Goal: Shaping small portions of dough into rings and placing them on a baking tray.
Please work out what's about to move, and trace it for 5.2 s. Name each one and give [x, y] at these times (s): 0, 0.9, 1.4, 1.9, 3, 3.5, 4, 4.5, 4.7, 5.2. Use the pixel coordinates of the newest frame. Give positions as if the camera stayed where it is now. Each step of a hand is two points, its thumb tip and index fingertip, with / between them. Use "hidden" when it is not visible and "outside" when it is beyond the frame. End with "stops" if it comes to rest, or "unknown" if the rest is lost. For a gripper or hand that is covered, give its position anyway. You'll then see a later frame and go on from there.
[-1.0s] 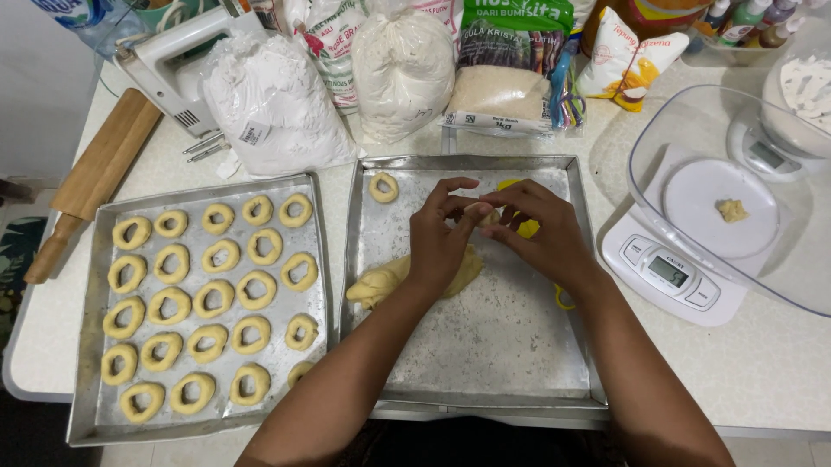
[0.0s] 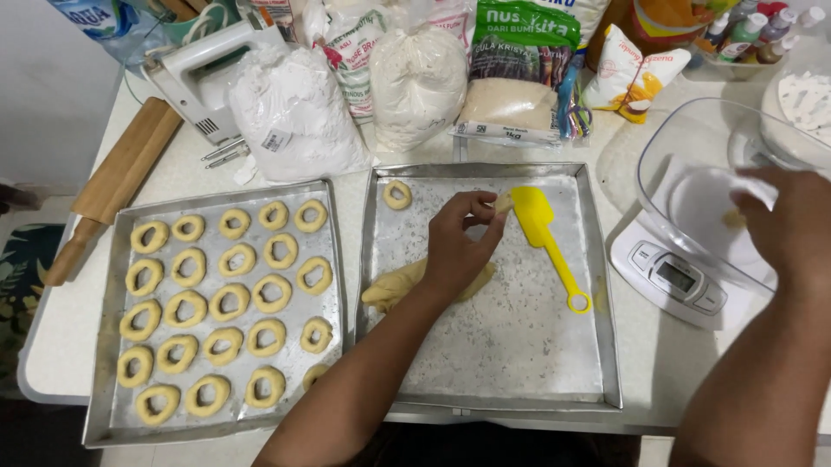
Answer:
small dough ball: [501, 204] [472, 191] [509, 214] [511, 212] [513, 217] [503, 204] [515, 213] [513, 216] [521, 228] [518, 218]
left hand: [503, 216]/[492, 221] [480, 201]/[463, 184] [510, 221]/[503, 210] [515, 225]/[511, 201] [505, 221]/[500, 219] [506, 212]/[493, 209] [508, 211]/[503, 206] [507, 214]/[499, 213] [514, 222]/[509, 217] [515, 222]/[513, 197]
right hand: [736, 194]/[736, 170] [489, 267]/[478, 269] [508, 223]/[509, 199] [527, 206]/[522, 198] [514, 223]/[516, 207] [516, 220]/[512, 209] [515, 220]/[515, 195] [525, 218]/[523, 207] [527, 221]/[532, 214] [510, 231]/[521, 197]

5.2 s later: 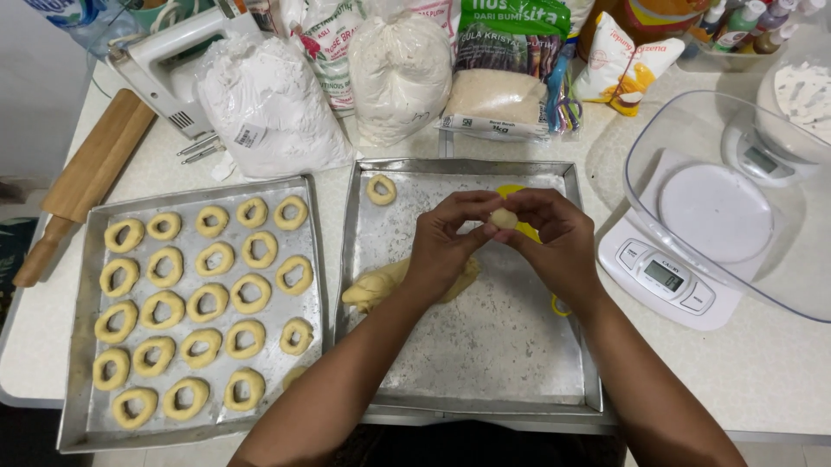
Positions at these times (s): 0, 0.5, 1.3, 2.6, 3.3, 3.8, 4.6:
small dough ball: [503, 219] [499, 217] [492, 213] [513, 206] [500, 208] [502, 206] [480, 215]
left hand: [500, 224]/[498, 198] [491, 218]/[489, 215] [485, 209]/[483, 187] [500, 218]/[496, 206] [502, 219]/[490, 190] [507, 220]/[496, 200] [490, 219]/[490, 218]
right hand: [495, 233]/[507, 198] [495, 230]/[509, 202] [503, 220]/[505, 199] [522, 207]/[525, 199] [505, 218]/[507, 199] [509, 214]/[510, 197] [492, 225]/[496, 200]

